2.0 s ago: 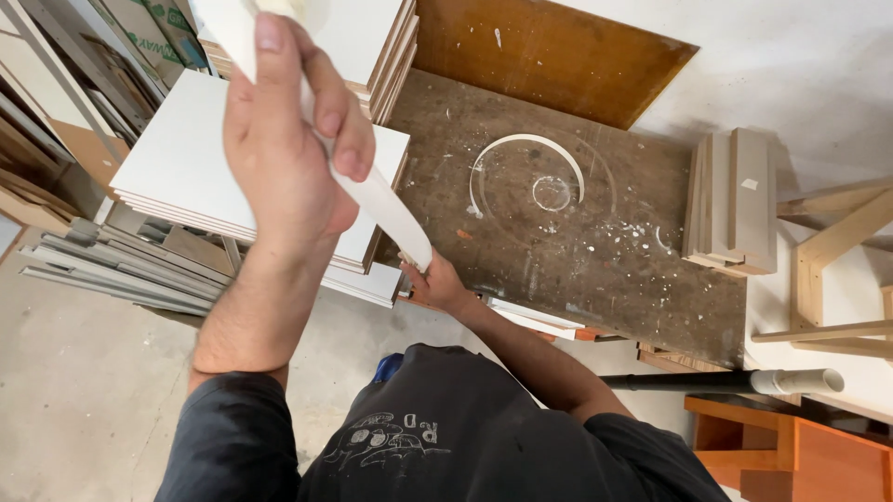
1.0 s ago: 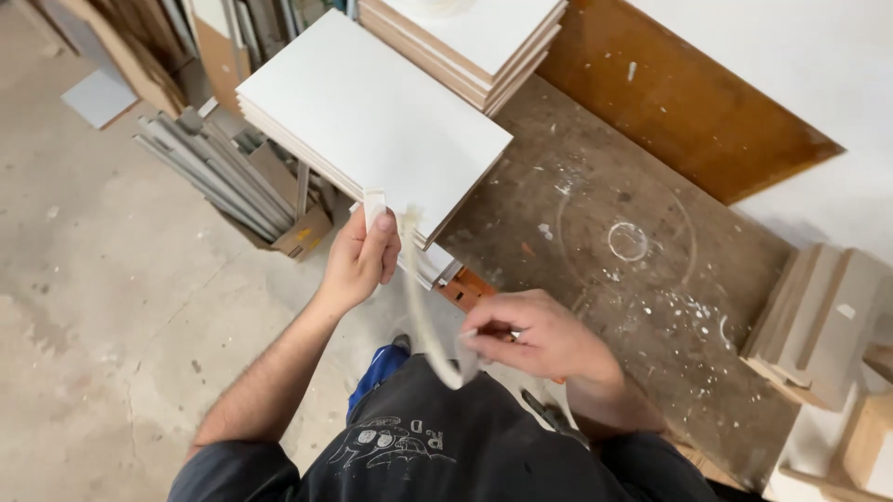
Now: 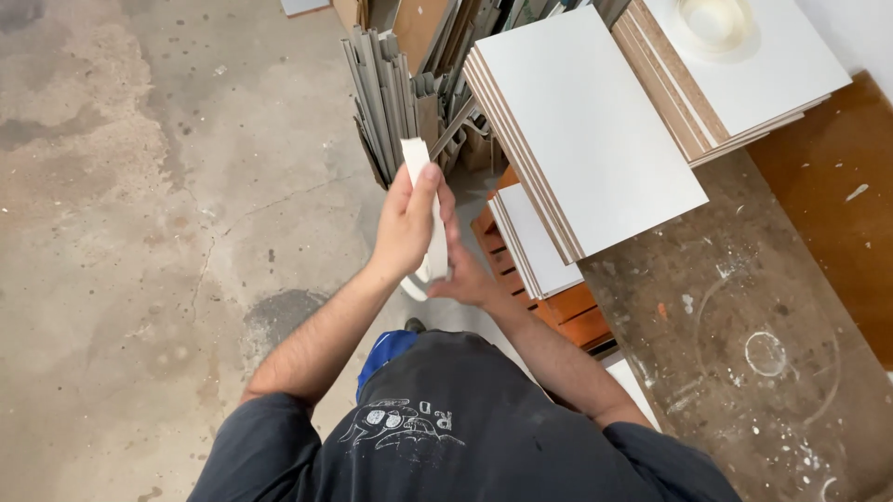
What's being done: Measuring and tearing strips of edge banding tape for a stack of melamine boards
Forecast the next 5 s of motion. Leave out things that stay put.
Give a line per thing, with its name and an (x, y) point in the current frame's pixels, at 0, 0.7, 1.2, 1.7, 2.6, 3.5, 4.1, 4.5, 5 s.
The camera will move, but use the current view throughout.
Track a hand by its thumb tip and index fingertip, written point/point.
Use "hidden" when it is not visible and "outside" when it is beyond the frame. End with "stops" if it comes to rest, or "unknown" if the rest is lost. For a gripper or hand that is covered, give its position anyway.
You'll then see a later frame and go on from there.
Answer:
bundle of cream edge banding strips: (431, 237) (507, 207) (751, 402) (797, 455) (830, 464) (800, 453) stops
coiled roll of edge banding tape: (714, 21) (714, 21) (714, 21) (714, 21) (714, 21) (714, 21) (714, 21) (714, 21) (696, 5)
left hand: (431, 163)/(449, 198) (474, 44)/(487, 68) (657, 348)/(641, 337) (698, 439)/(681, 411) (701, 436)/(702, 431) (587, 347)/(588, 343) (459, 239)/(462, 237) (466, 162)/(470, 162) (482, 73)/(488, 73)
right hand: (420, 293)/(442, 204) (543, 311)/(550, 292) (814, 414)/(814, 410) (825, 427)/(820, 432) (793, 465)/(812, 463) (697, 358)/(690, 357) (561, 190)/(562, 189) (702, 53)/(691, 56) (732, 15)/(723, 20)

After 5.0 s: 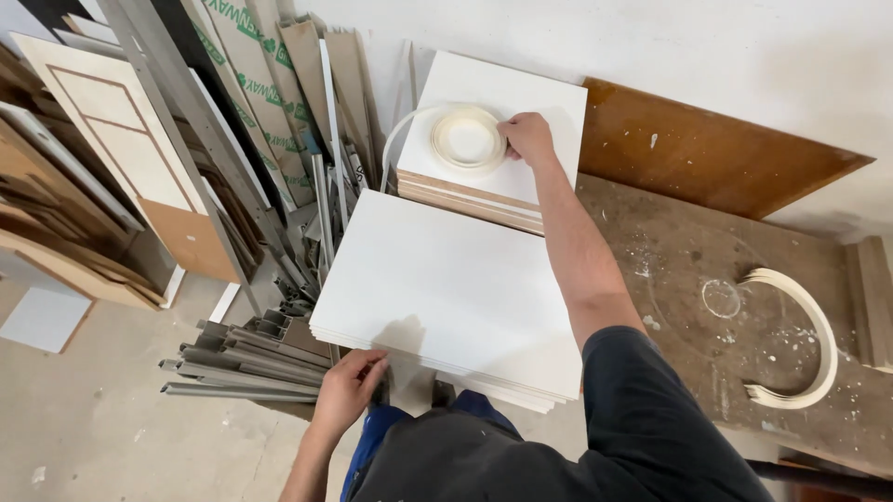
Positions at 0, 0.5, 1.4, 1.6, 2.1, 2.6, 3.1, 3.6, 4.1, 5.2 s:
coiled roll of edge banding tape: (467, 138) (456, 166) (541, 352) (545, 383) (570, 411) (557, 416) (534, 370) (512, 174) (494, 139) hidden
left hand: (384, 365)/(386, 355) (335, 285)/(343, 278) (531, 355)/(555, 332) (538, 386)/(557, 363) (575, 426)/(594, 403) (579, 431)/(570, 416) (554, 373)/(549, 346) (505, 148)/(506, 131) (476, 121)/(479, 98) outside
right hand: (504, 131)/(501, 138) (471, 146)/(474, 124) (562, 372)/(563, 350) (560, 413)/(575, 380) (596, 458)/(622, 403) (591, 434)/(596, 394) (572, 371)/(568, 353) (518, 330)/(517, 324) (518, 370)/(510, 366) outside

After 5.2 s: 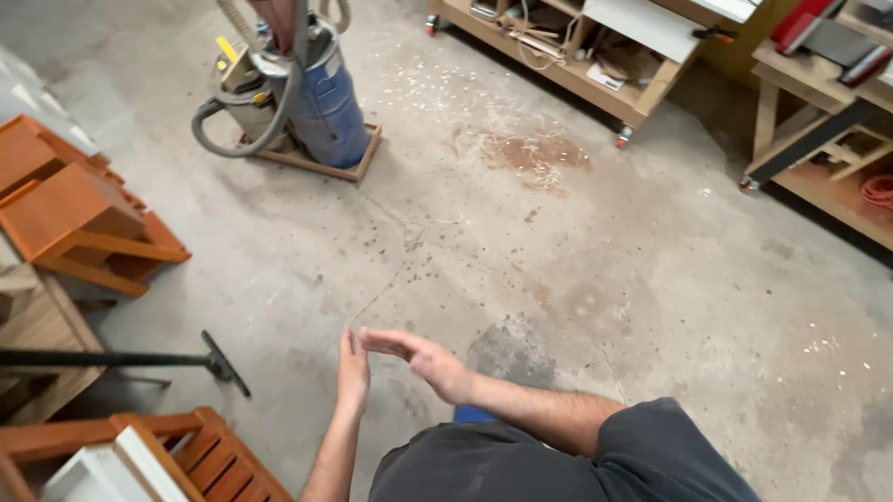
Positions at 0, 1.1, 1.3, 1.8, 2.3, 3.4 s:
left hand: (360, 335)/(346, 328) (425, 34)/(427, 48) (446, 15)/(445, 28) outside outside outside
right hand: (415, 361)/(368, 335) (505, 191)/(511, 196) (509, 158)/(515, 158) (527, 11)/(526, 18) outside outside

